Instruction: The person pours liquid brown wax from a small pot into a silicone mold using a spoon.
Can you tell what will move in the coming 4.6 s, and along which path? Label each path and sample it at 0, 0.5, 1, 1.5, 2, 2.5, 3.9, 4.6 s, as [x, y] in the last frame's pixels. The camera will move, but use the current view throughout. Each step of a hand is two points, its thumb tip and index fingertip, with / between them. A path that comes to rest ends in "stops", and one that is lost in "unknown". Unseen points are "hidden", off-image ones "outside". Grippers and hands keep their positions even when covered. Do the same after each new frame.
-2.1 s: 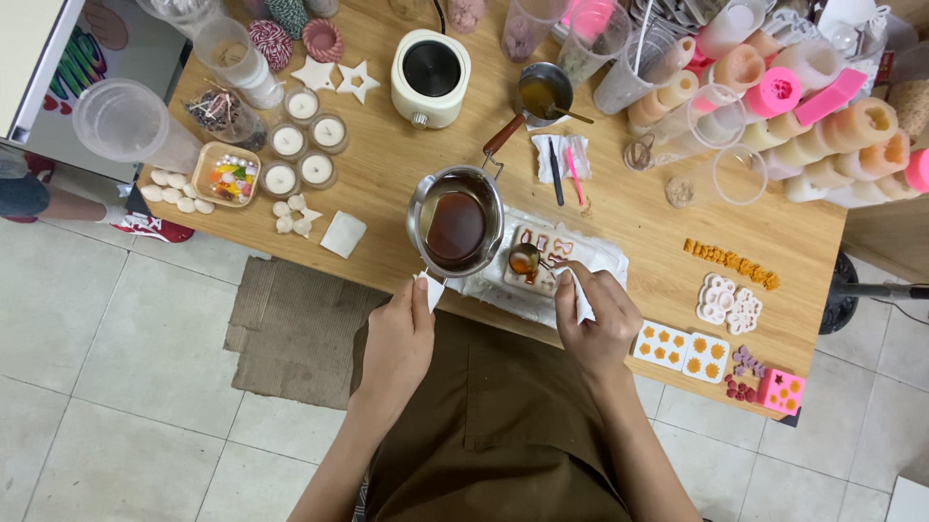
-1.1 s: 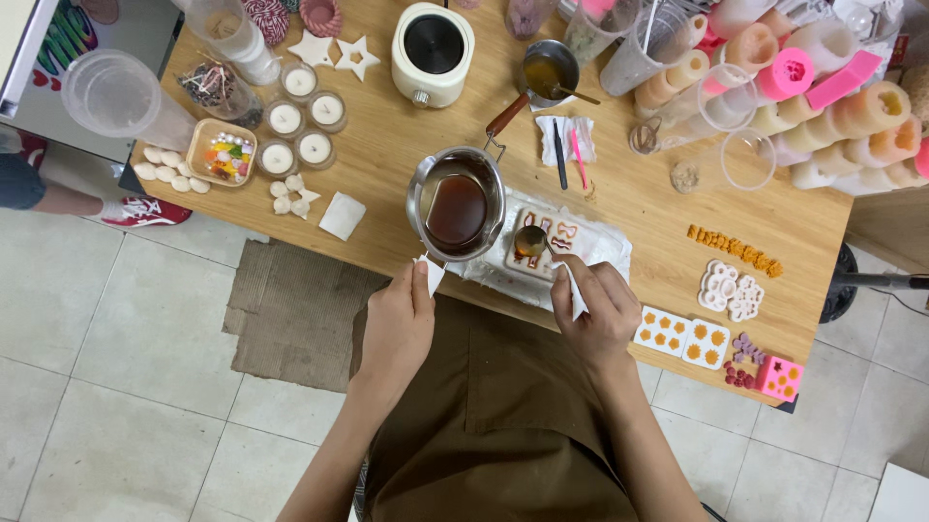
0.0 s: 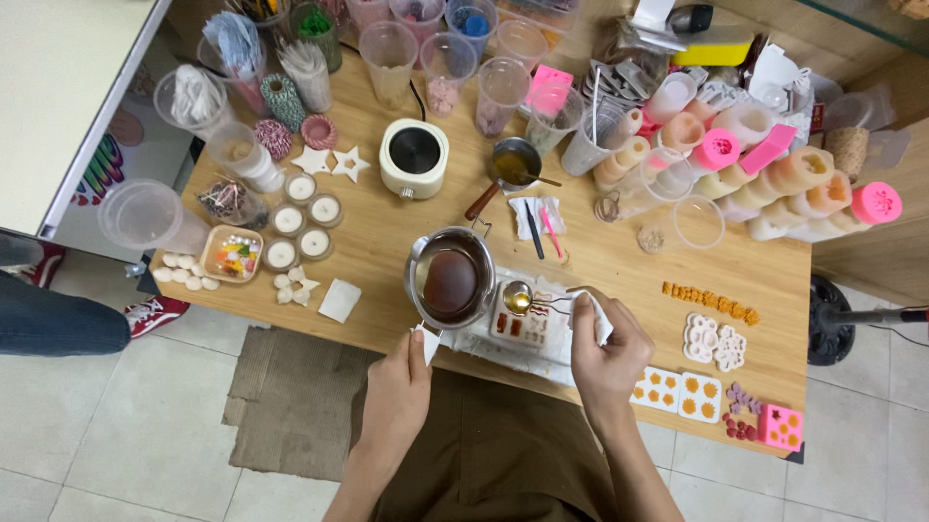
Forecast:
stainless steel melting pot: [450, 278] [457, 275] [458, 276] [457, 275] [459, 277] [498, 287] [527, 297] [526, 298]
small metal spoon: [518, 297] [538, 309] [545, 311] [544, 313] [546, 314] [525, 276] [546, 277] [546, 278]
left hand: [420, 336]/[424, 353] [426, 333]/[429, 353] [425, 332]/[430, 359] [425, 332]/[431, 358] [425, 335]/[429, 355] [456, 342]/[458, 358] [481, 350]/[478, 369] [481, 355]/[481, 371]
right hand: [585, 296]/[582, 288] [592, 319]/[592, 310] [580, 337]/[583, 324] [567, 349]/[566, 339] [568, 357]/[568, 345] [599, 307]/[594, 293] [568, 310]/[571, 297] [575, 306]/[577, 294]

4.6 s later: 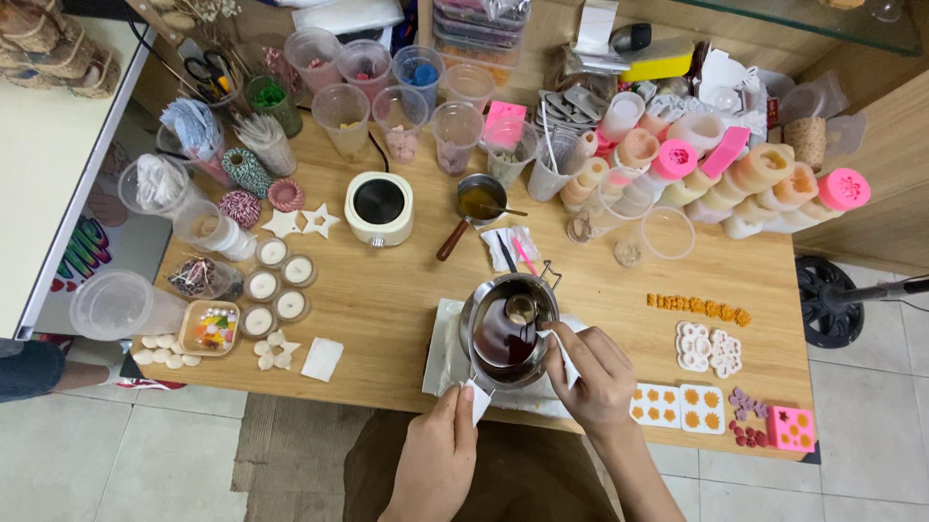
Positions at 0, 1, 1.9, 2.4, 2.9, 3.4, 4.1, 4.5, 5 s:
stainless steel melting pot: [509, 331] [483, 318] [440, 302] [439, 302] [444, 304] [499, 328] [496, 326] [498, 326] [499, 320]
small metal spoon: [521, 310] [520, 314] [527, 331] [523, 332] [527, 333] [521, 322] [502, 306] stops
left hand: [470, 394]/[474, 409] [446, 376]/[450, 390] [410, 363]/[418, 387] [411, 364]/[419, 386] [415, 364]/[423, 386] [465, 388]/[469, 403] [456, 383]/[462, 393] [462, 385]/[464, 397] [462, 380]/[464, 403]
right hand: [554, 334]/[553, 322] [581, 316]/[580, 305] [559, 352]/[558, 344] [551, 362]/[545, 354] [562, 361]/[559, 351] [589, 339]/[581, 327] [537, 332]/[534, 317] [541, 333]/[536, 319] [544, 322]/[541, 310]

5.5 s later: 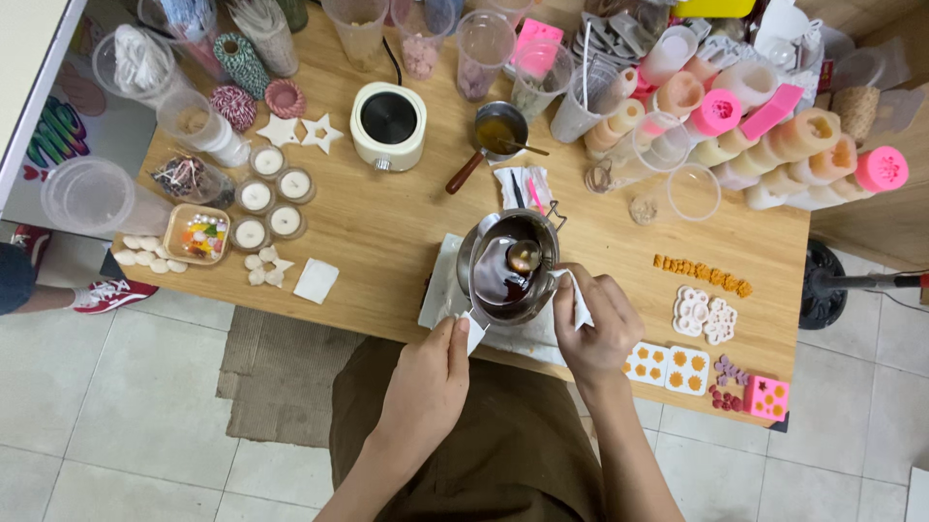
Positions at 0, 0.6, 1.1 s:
stainless steel melting pot: [508, 267] [499, 262] [452, 249]
small metal spoon: [524, 258] [524, 255] [530, 283]
left hand: [464, 324]/[461, 343] [457, 319]/[455, 341] [416, 307]/[420, 330]
right hand: [567, 274]/[568, 262] [580, 270]/[582, 259] [592, 292]/[588, 284]

